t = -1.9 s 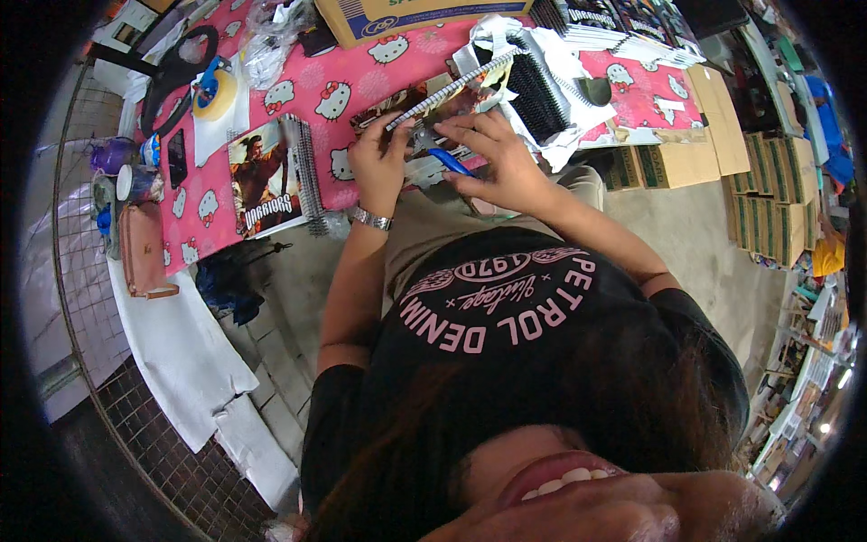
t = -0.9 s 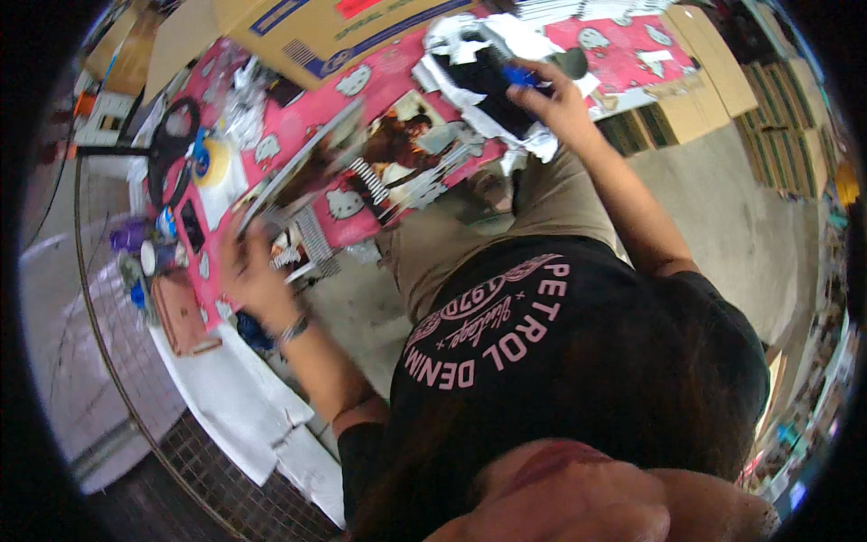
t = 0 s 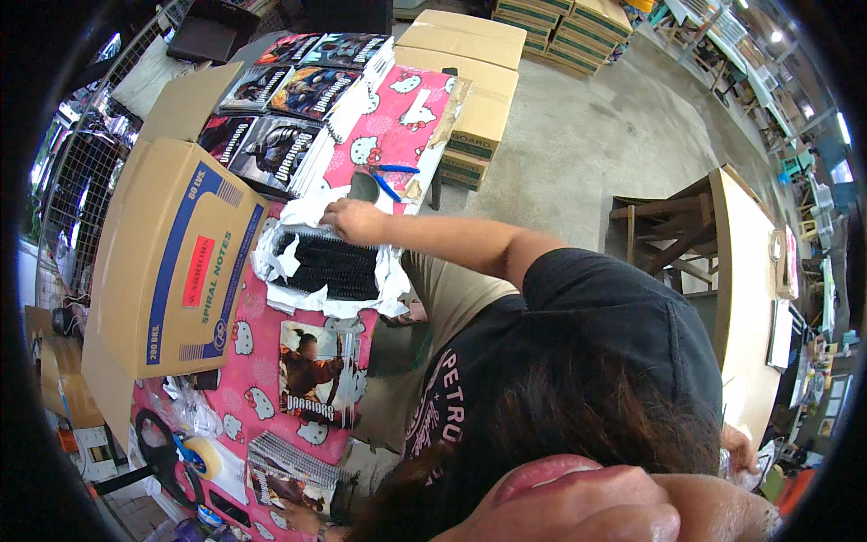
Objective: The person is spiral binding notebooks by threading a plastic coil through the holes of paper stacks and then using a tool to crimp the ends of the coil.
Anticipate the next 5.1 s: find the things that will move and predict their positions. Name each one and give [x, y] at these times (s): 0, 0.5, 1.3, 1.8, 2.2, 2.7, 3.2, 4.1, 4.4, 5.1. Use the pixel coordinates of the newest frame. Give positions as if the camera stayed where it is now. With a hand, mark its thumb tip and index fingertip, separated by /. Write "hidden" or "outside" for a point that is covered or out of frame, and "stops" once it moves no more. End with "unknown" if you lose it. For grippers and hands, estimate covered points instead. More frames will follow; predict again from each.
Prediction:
Warriors cover notebook: [317, 370] [317, 370] [317, 370] [317, 370] [317, 370] [317, 370] [317, 370] [321, 350] [315, 362] [312, 383]
black plastic spiral coil: hidden hidden hidden hidden hidden hidden hidden [312, 309] [328, 288] [331, 328]
left hand: [266, 481]/[252, 484] [272, 479]/[258, 485] [276, 474]/[263, 484] [277, 473]/[266, 485] [287, 490]/[278, 504] [307, 506]/[305, 515] [309, 511]/[306, 514] [291, 342]/[285, 338] [275, 358]/[267, 353] [317, 368]/[308, 368]
right hand: [339, 233]/[324, 224] [319, 215]/[311, 215] [329, 216]/[315, 215] [318, 222]/[305, 220] [313, 236]/[298, 234] [331, 184]/[317, 187] [314, 218]/[297, 212] [308, 323]/[291, 321] [320, 301]/[303, 299] [325, 335]/[309, 342]

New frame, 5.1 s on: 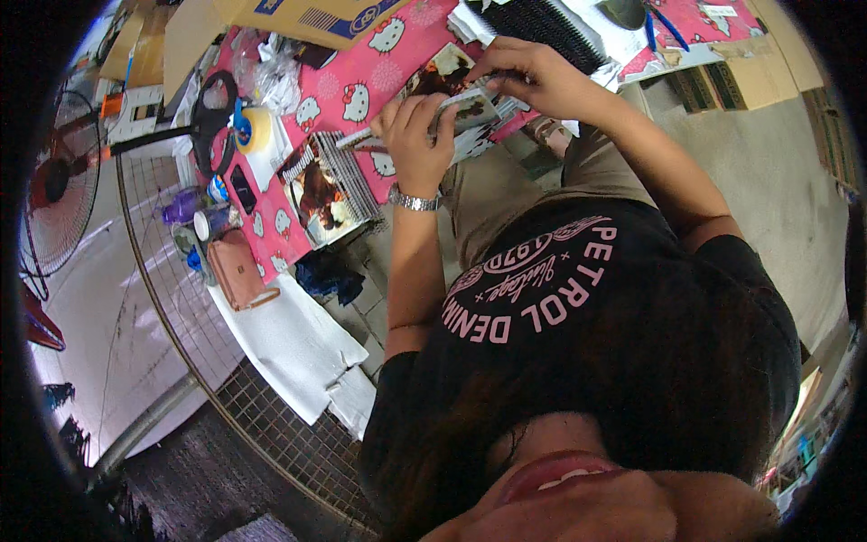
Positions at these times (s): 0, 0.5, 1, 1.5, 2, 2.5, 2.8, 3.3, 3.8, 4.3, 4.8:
dark green rubber pad: [623, 12] [623, 12] [623, 12] [574, 36] [487, 90] [475, 103] [469, 103] [439, 107] [450, 94] [437, 91] [424, 92]
Warriors cover notebook: [436, 117] [418, 122] [430, 114] [436, 111] [428, 128] [424, 128] [424, 131] [425, 131] [444, 123] [445, 116] [448, 112]
black plastic spiral coil: [509, 81] [503, 86] [506, 82] [506, 104] [501, 121] [479, 125] [481, 123] [458, 123] [468, 113] [462, 106] [453, 104]
left hand: [454, 107]/[444, 100] [463, 96]/[443, 90] [471, 101]/[476, 78] [450, 113]/[446, 96] [467, 133]/[445, 118] [471, 134]/[439, 116] [473, 135]/[435, 119] [440, 134]/[407, 118] [439, 128]/[412, 114] [410, 125]/[391, 111] [399, 120]/[383, 112]
right hand: [495, 83]/[473, 76] [496, 92]/[479, 78] [494, 85]/[477, 51] [606, 11]/outside [506, 89]/[466, 92] [497, 115]/[468, 104] [494, 112]/[450, 109] [458, 122]/[424, 108] [468, 102]/[437, 98] [448, 87]/[410, 95] [443, 95]/[423, 87]

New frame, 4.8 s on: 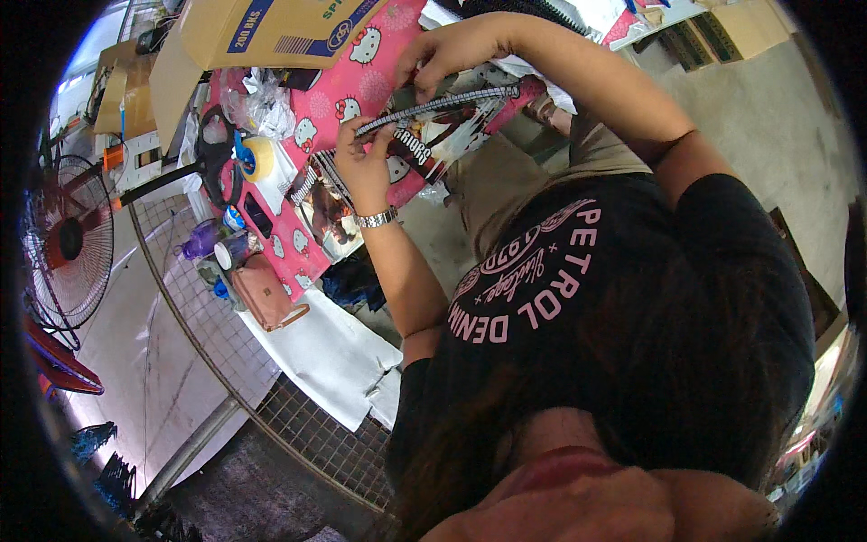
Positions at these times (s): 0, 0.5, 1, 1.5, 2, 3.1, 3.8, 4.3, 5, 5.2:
blue-handled pliers: [638, 4] [565, 17] [477, 49] [404, 164] [516, 0] [639, 0] stops
dark green rubber pad: [409, 96] hidden hidden hidden hidden outside stops
Warriors cover notebook: [438, 111] [415, 86] [409, 92] [415, 84] [321, 159] [325, 207] stops
Warriors cover notebook: [450, 119] [450, 119] [450, 119] [450, 119] [450, 119] [443, 106] [440, 116] [428, 127] [418, 123] [417, 121]
black plastic spiral coil: [439, 103] [378, 76] [381, 85] [386, 82] hidden hidden hidden hidden hidden hidden
left hand: [391, 127]/[373, 122] [360, 142]/[362, 139] [373, 145]/[367, 139] [378, 148]/[371, 137] [310, 220]/[303, 212] [406, 82]/[397, 74] [400, 131]/[394, 115] [443, 118]/[440, 101] [445, 108]/[436, 98] [446, 109]/[437, 98]
right hand: [426, 97]/[407, 91] outside [501, 75]/[481, 36] [438, 171]/[400, 135] [534, 13]/outside [487, 3]/[488, 3] [474, 8]/[482, 3] [462, 16]/[466, 12] stops

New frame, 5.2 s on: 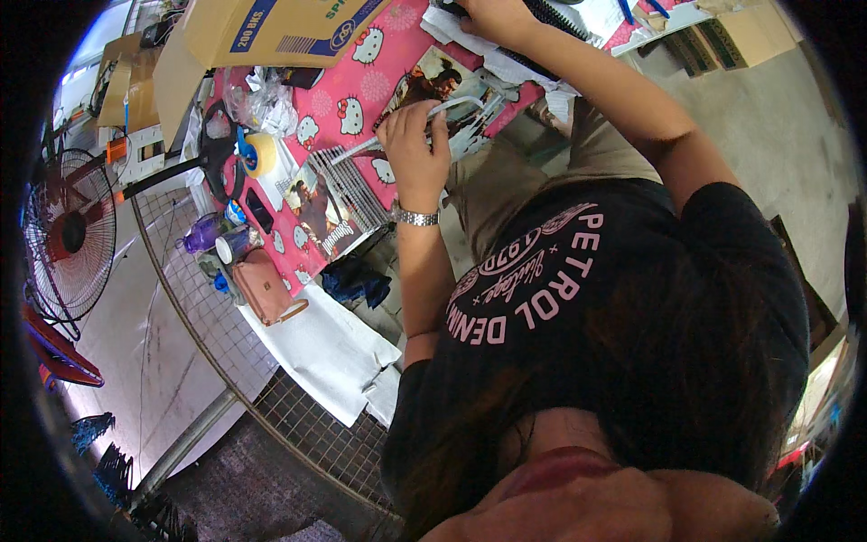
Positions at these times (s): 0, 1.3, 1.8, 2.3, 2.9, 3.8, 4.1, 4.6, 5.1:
dark green rubber pad: outside outside outside outside outside [443, 115] [440, 112] [435, 129] [406, 115]
Warriors cover notebook: [410, 130] [414, 132] [415, 134] [418, 130] [415, 137] [405, 145] [406, 144] [405, 151] [410, 142]
black plastic spiral coil: hidden [500, 77] [490, 85] [478, 92] [482, 105] [462, 127] [458, 128] [450, 139] [440, 134]
left hand: [443, 114]/[434, 103] [442, 116]/[435, 105] [442, 119]/[436, 108] [448, 119]/[436, 103] [451, 123]/[441, 113] [457, 139]/[424, 128] [457, 141]/[414, 125] [456, 143]/[416, 129] [426, 146]/[391, 135]
right hand: [468, 20]/[472, 13] [482, 70]/[454, 75] [488, 84]/[467, 82] [478, 97]/[454, 87] outside [473, 118]/[438, 117] [469, 117]/[432, 115] [470, 126]/[432, 130] [431, 128]/[400, 128]

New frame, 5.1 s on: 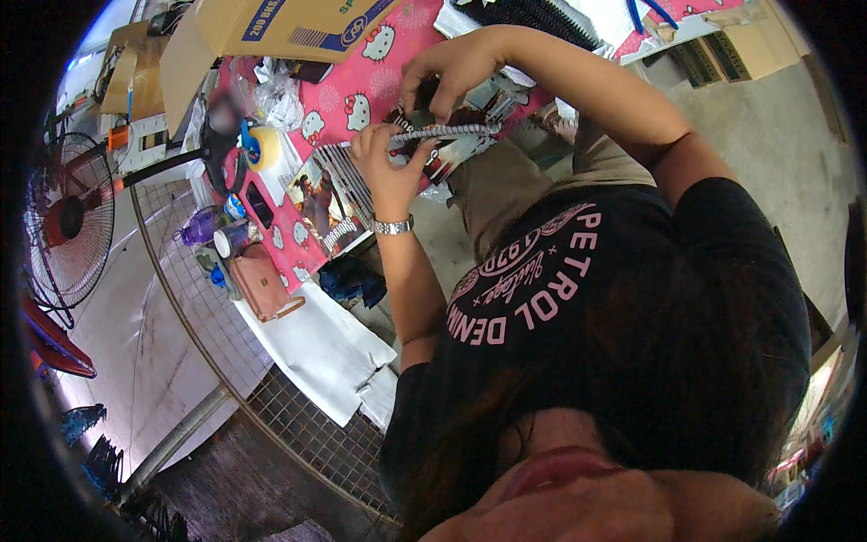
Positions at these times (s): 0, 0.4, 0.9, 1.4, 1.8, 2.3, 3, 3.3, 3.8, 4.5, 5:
blue-handled pliers: [646, 12] [646, 12] [646, 12] [646, 12] [646, 12] outside [414, 175] [419, 168] [430, 168] [647, 4] [647, 4]
dark green rubber pad: [424, 108] [427, 106] [405, 118] [398, 111] [481, 39] outside stops
Warriors cover notebook: [425, 137] [439, 132] [433, 136] [435, 130] [419, 95] [421, 99] [428, 94] [428, 92] [422, 103] [329, 198] [331, 203]
black plastic spiral coil: [451, 131] [457, 125] [446, 130] [439, 124] [401, 85] [393, 89] [405, 88] [404, 89] [408, 96] hidden hidden
left hand: [434, 143]/[400, 131] [445, 137]/[408, 123] [402, 144]/[387, 130] [397, 139]/[382, 130] [381, 148]/[374, 143] [378, 147]/[375, 142] [387, 164]/[378, 143] [390, 162]/[382, 142] [382, 163]/[371, 153] [320, 193]/[298, 180] [321, 211]/[302, 202]
right hand: [444, 125]/[411, 123] [452, 123]/[419, 123] [429, 128]/[398, 131] [419, 118]/[398, 117] outside [615, 9]/outside [440, 186]/[405, 150] [442, 179]/[410, 147] [447, 165]/[425, 152] [510, 31]/[495, 10] outside

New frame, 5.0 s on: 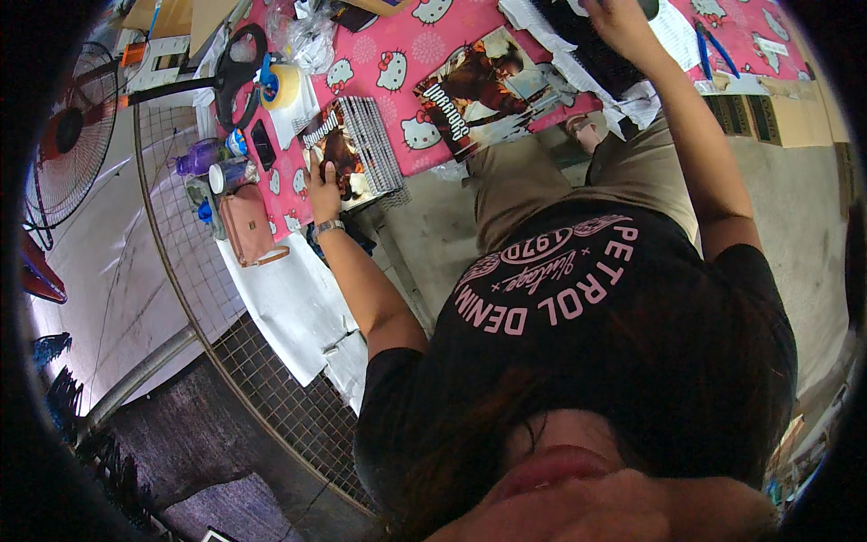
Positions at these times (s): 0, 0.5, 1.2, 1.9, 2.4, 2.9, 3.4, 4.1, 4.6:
dark green rubber pad: [646, 7] [646, 7] [646, 7] [646, 7] [646, 7] [646, 7] [545, 109] [525, 91] [537, 91]
Warriors cover notebook: [484, 91] [495, 86] [499, 86] [483, 100] [483, 98] [478, 96] [478, 105] [470, 107] [471, 106]
black plastic spiral coil: hidden [592, 17] [606, 50] [574, 80] [566, 78] [568, 89] [553, 117] [522, 115] [521, 113]
left hand: [330, 162]/[311, 149] [470, 56]/[466, 42] [451, 67]/[449, 48] [501, 95]/[492, 83] [495, 94]/[487, 79] [502, 100]/[479, 82] [509, 121]/[490, 100] [505, 120]/[484, 95] [506, 120]/[479, 90]
right hand: [584, 1]/outside [571, 10]/outside [599, 48]/[568, 27] [560, 81]/[539, 67] [556, 83]/[544, 69] [565, 28]/[561, 19] [558, 103]/[521, 84] [547, 110]/[513, 95] [547, 114]/[500, 99]

